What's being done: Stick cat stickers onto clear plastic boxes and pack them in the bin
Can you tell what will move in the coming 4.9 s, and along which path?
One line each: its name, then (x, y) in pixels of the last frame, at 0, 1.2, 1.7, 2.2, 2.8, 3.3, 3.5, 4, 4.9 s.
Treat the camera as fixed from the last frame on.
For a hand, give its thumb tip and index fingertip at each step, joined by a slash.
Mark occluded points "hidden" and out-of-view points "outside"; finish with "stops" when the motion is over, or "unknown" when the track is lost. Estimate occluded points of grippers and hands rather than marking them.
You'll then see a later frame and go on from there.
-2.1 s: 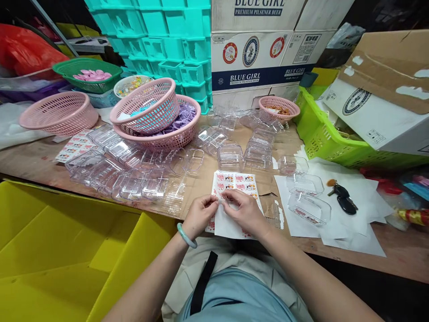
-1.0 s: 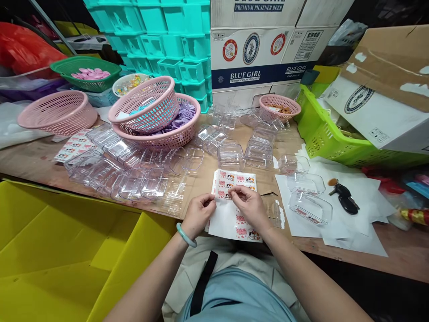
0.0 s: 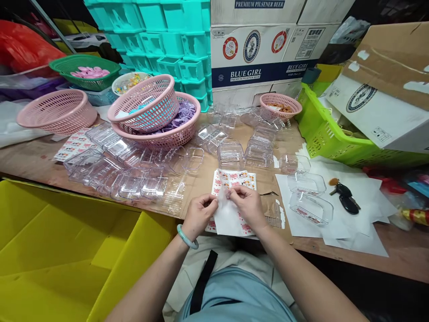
clear plastic box: (259, 153) (259, 150) (238, 196) (224, 202) (225, 197) (223, 197) (223, 197) (222, 197) (236, 201)
left hand: (220, 200)/(221, 206) (247, 183)/(248, 180) (228, 192)/(226, 184) (214, 210)/(202, 177) (215, 204)/(208, 181) (216, 206)/(209, 182) (215, 206)/(208, 182) (215, 207)/(209, 182) (229, 212)/(219, 179)
right hand: (228, 190)/(226, 192) (268, 151)/(263, 140) unknown

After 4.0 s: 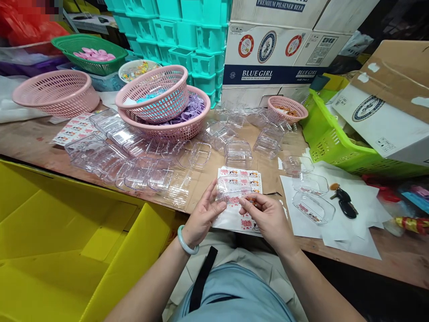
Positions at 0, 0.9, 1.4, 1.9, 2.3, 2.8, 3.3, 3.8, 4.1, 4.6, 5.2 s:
clear plastic box: (233, 193) (245, 198) (323, 190) (306, 184) (288, 180) stops
clear plastic box: hidden hidden hidden hidden hidden (274, 177) (274, 177) (274, 177) (276, 179) (272, 188) (240, 192)
left hand: (226, 202)/(217, 178) (241, 207)/(229, 175) (274, 194)/(257, 167) (264, 189)/(266, 171) (221, 181)/(220, 184) (229, 189)/(233, 189) (219, 188)/(218, 194) (244, 197)/(249, 201) (282, 201)/(278, 175) (271, 185)/(270, 173) (233, 190)/(237, 183)
right hand: (240, 198)/(239, 202) (270, 186)/(260, 179) (335, 183)/(346, 171) (317, 196)/(324, 184) (264, 186)/(277, 171) (229, 190)/(221, 181) (255, 173)/(249, 168) (243, 216)/(252, 185) (310, 194)/(306, 194) (282, 191)/(314, 169) (263, 190)/(263, 187)

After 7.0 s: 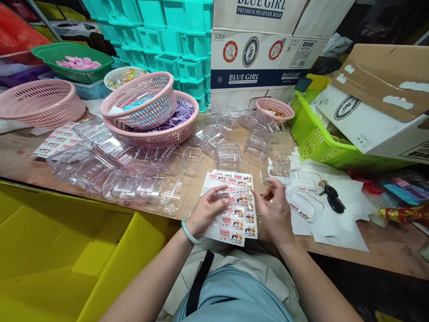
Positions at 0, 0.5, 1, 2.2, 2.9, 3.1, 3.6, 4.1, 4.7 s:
cat sticker sheet with white backing: (225, 210) (225, 210) (222, 209) (241, 206) (243, 201) (242, 206) stops
clear plastic box: (233, 197) (254, 203) (323, 177) stops
clear plastic box: (257, 146) (257, 146) (257, 146) (257, 146) (257, 146) (256, 143) (253, 153) (252, 163) (224, 190)
clear plastic box: hidden hidden hidden hidden hidden hidden (254, 146) (257, 160) (260, 146)
left hand: (231, 199)/(229, 187) (249, 208)/(247, 188) (215, 181)/(210, 180) (227, 184)/(224, 175) (234, 181)/(236, 178) (243, 188)/(243, 185) (234, 161)/(242, 162) (249, 165)/(238, 161) (238, 196)/(227, 178)
right hand: (251, 193)/(259, 182) (261, 203)/(259, 188) (314, 175)/(335, 170) (275, 168)/(269, 160) (260, 164)/(256, 162) (262, 144)/(259, 135) (262, 156)/(278, 150) (273, 160)/(291, 151) (256, 143)/(274, 127)

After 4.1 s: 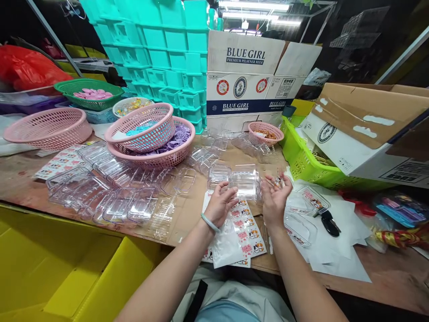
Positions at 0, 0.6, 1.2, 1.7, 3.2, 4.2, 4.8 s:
cat sticker sheet with white backing: (233, 228) (233, 228) (233, 228) (233, 228) (233, 228) (227, 232) (226, 241)
clear plastic box: (244, 184) (217, 213) (222, 219) (222, 221) (225, 214) (296, 196) (296, 195)
clear plastic box: (248, 182) (251, 167) (256, 168) stops
left hand: (238, 188)/(229, 183) (228, 220)/(219, 201) (220, 212)/(222, 203) (218, 212)/(221, 204) (225, 219)/(220, 204) (216, 214)/(206, 202) (216, 217)/(218, 207)
right hand: (261, 183)/(278, 174) (247, 165)/(263, 151) (231, 214)/(237, 225) (228, 216)/(233, 227) (250, 215)/(259, 202) (279, 201)/(290, 191) (220, 210)/(223, 197)

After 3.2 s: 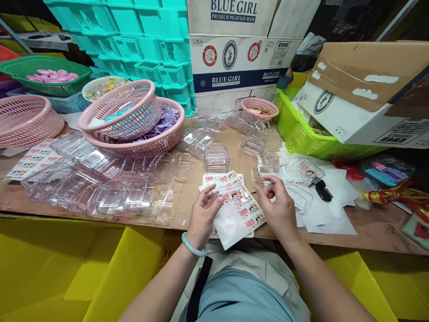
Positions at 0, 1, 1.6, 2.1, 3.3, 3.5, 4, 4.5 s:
cat sticker sheet with white backing: (232, 211) (228, 209) (228, 216) (221, 203) (223, 193) (222, 204) (218, 203) (217, 205)
clear plastic box: (225, 192) (292, 168) stops
left hand: (226, 196)/(219, 184) (215, 193)/(204, 183) (217, 195)/(217, 186) unknown
right hand: (250, 190)/(259, 176) (278, 174)/(288, 163) (219, 189)/(222, 176) (229, 215)/(227, 185) (254, 208)/(248, 203) (283, 191)/(276, 189) (235, 208)/(228, 194) (257, 151)/(254, 148)

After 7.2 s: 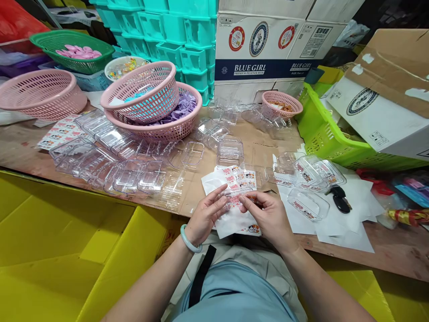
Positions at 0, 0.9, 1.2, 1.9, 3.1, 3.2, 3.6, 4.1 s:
clear plastic box: (233, 199) (254, 202) (326, 219) (355, 214) stops
left hand: (226, 198)/(228, 185) (255, 211)/(248, 189) (281, 230)/(280, 203) (207, 178)/(202, 169) (232, 215)/(235, 207) (232, 214)/(234, 207) (230, 213)/(234, 207) (232, 214)/(234, 202)
right hand: (241, 197)/(239, 202) (267, 204)/(266, 188) (333, 225)/(343, 209) (238, 227)/(238, 205) (242, 214)/(239, 205) (247, 210)/(242, 206) (244, 216)/(240, 205) (243, 214)/(242, 205)

